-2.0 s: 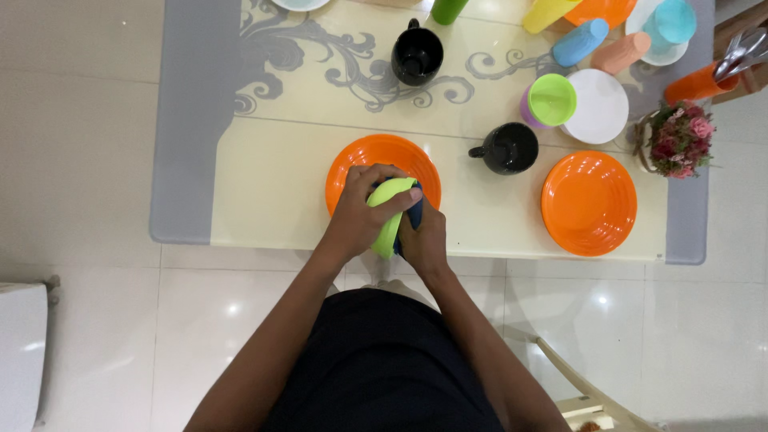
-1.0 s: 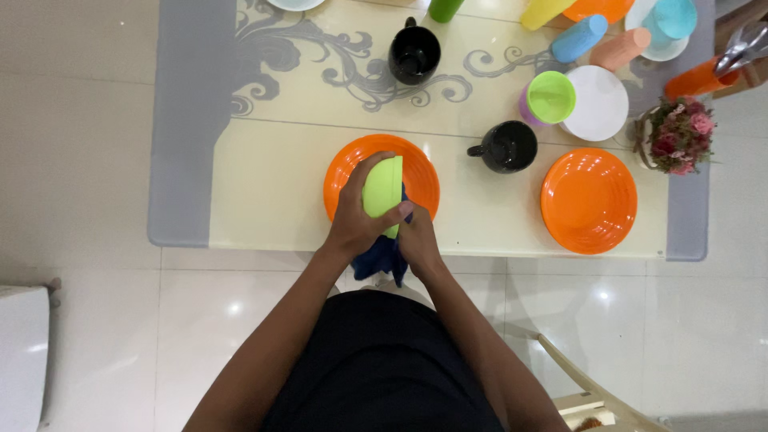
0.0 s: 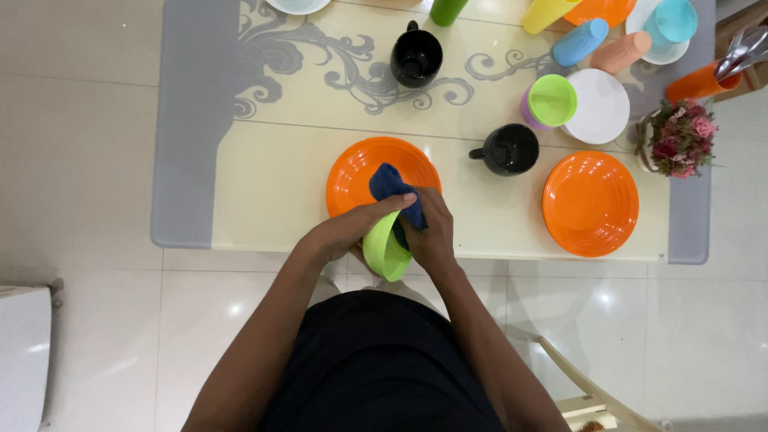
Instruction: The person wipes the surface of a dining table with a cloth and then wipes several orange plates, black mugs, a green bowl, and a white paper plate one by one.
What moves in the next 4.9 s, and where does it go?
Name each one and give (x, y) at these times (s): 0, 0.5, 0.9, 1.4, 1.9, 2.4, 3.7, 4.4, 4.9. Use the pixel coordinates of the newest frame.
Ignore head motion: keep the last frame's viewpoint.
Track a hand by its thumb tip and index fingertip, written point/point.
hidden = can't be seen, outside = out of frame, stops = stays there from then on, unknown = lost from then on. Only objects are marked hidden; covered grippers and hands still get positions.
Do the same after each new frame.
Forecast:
light green plastic bowl: (386, 246) (397, 202) (388, 244) (385, 212) (374, 228) (380, 237) (381, 238) (396, 193) (378, 244)
dark blue cloth: (397, 198) (421, 198) (394, 194) (407, 209) (396, 202) (393, 209) (396, 202) (398, 240) (389, 222)
left hand: (409, 197)/(404, 221) (413, 212)/(405, 172) (412, 189)/(388, 240) (392, 190)/(395, 190) (383, 180)/(389, 216) (383, 184)/(388, 208) (398, 192)/(381, 206) (420, 215)/(391, 163) (393, 205)/(365, 229)
right hand: (402, 210)/(407, 189) (415, 185)/(415, 185) (404, 208)/(406, 187) (402, 197)/(404, 197) (383, 207)/(393, 194) (389, 204)/(400, 202) (394, 202)/(402, 195) (404, 202)/(398, 204) (382, 222)/(388, 214)

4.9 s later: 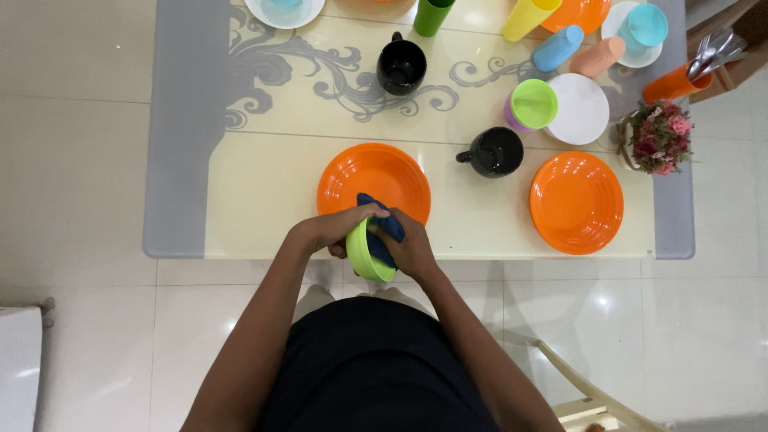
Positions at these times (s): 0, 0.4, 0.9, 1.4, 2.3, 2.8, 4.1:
light green plastic bowl: (370, 250) (373, 206) (378, 215) (367, 238) (365, 208) (364, 199) (368, 199)
dark blue cloth: (380, 228) (388, 232) (405, 207) (377, 209) (399, 222) (409, 224) (408, 227)
left hand: (383, 211)/(356, 236) (382, 206)/(363, 177) (384, 214)/(365, 200) (358, 218)/(359, 214) (351, 208)/(342, 213) (349, 208)/(347, 218) (350, 207)/(340, 205)
right hand: (373, 228)/(379, 221) (387, 203)/(395, 214) (397, 200)/(405, 197) (381, 221)/(379, 198) (385, 204)/(400, 208) (417, 203)/(420, 209) (419, 203)/(417, 211)

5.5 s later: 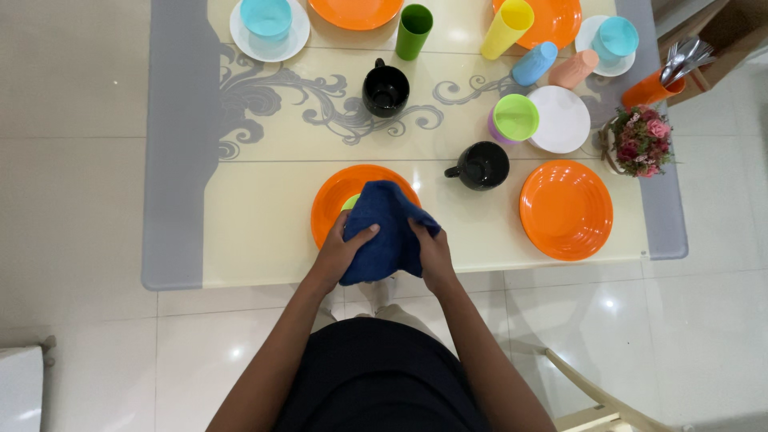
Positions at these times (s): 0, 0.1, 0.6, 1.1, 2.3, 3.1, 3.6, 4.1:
dark blue cloth: (385, 233) (384, 235) (396, 239) (398, 243) (348, 256) (454, 218) (544, 193) (542, 193)
left hand: (376, 227)/(362, 213) (375, 226)/(367, 216) (384, 231)/(375, 222) (388, 224)/(383, 213) (330, 232)/(333, 224) (453, 186)/(445, 187) (548, 159)/(536, 157) (552, 177)/(556, 172)
right hand: (415, 217)/(406, 216) (413, 222)/(402, 216) (407, 233)/(409, 217) (411, 231)/(413, 218) (351, 248)/(358, 238) (471, 205)/(459, 205) (597, 172)/(574, 170) (581, 149)/(589, 153)

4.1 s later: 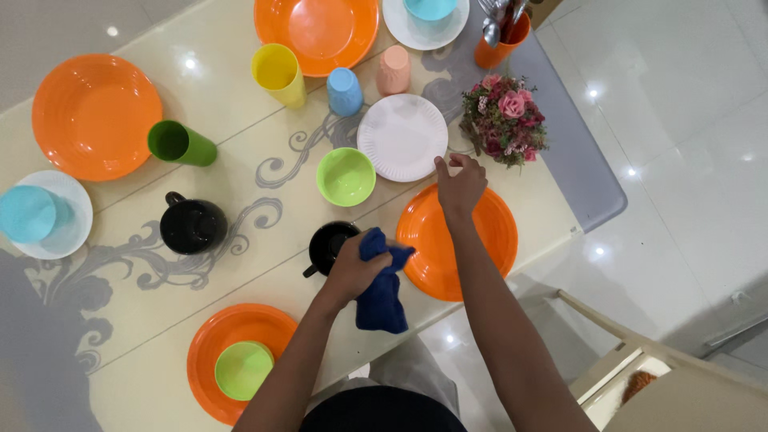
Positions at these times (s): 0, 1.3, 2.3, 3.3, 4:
dark blue cloth: (382, 283) (349, 321) outside (185, 411) outside
white paper plate: (402, 137) (387, 175) (156, 358) (179, 367) (171, 411)
left hand: (387, 258)/(392, 244) (355, 268)/(356, 264) (149, 428)/(162, 410) (150, 422)/(154, 390) outside/(145, 400)
right hand: (438, 159)/(452, 156) (431, 210)/(433, 209) (191, 400)/(208, 383) (202, 414)/(183, 372) outside

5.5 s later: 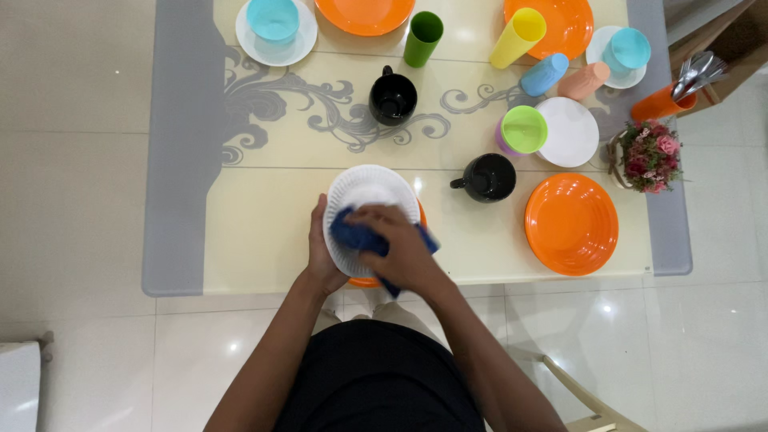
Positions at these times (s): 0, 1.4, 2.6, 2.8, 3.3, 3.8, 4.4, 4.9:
dark blue cloth: (370, 239) (392, 227) (349, 237) (367, 231) (354, 233) (350, 230) (361, 223) (388, 230)
white paper plate: (372, 221) (376, 215) (374, 214) (370, 215) (370, 216) (368, 210) (373, 225) (352, 220)
left hand: (319, 197)/(370, 193) (327, 196)/(379, 189) (311, 203)/(372, 202) (306, 194)/(369, 190) (310, 198)/(364, 199) (309, 200)/(363, 196) (314, 202)/(368, 196) (299, 204)/(349, 191)
right hand: (364, 257)/(353, 220) (394, 201)/(416, 180) (365, 261)/(341, 229) (375, 257)/(357, 226) (364, 258)/(347, 219) (361, 256)/(346, 214) (367, 245)/(355, 206) (387, 248)/(383, 220)

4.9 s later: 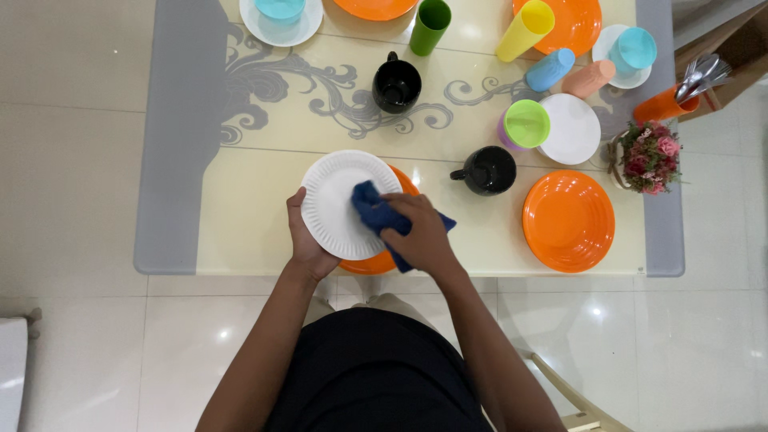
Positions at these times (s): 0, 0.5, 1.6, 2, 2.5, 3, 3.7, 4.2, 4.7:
dark blue cloth: (388, 217) (390, 218) (291, 202) (286, 201) (246, 215) (256, 140) (258, 218) (289, 135) (259, 206)
white paper plate: (352, 205) (335, 205) (255, 189) (249, 188) (185, 180) (165, 187) (169, 184) (172, 187) (161, 183)
left hand: (299, 186)/(349, 176) (288, 197)/(319, 189) (225, 199)/(230, 195) (219, 201)/(213, 195) (164, 189)/(156, 195) (146, 199)/(138, 207) (146, 196)/(140, 204) (146, 201)/(141, 202) (136, 200)/(130, 201)
right hand: (386, 235)/(383, 207) (387, 218)/(390, 196) (288, 203)/(295, 189) (280, 197)/(288, 185) (242, 236)/(237, 203) (250, 164)/(248, 128) (250, 231)/(242, 214) (275, 164)/(274, 129) (251, 241)/(231, 216)

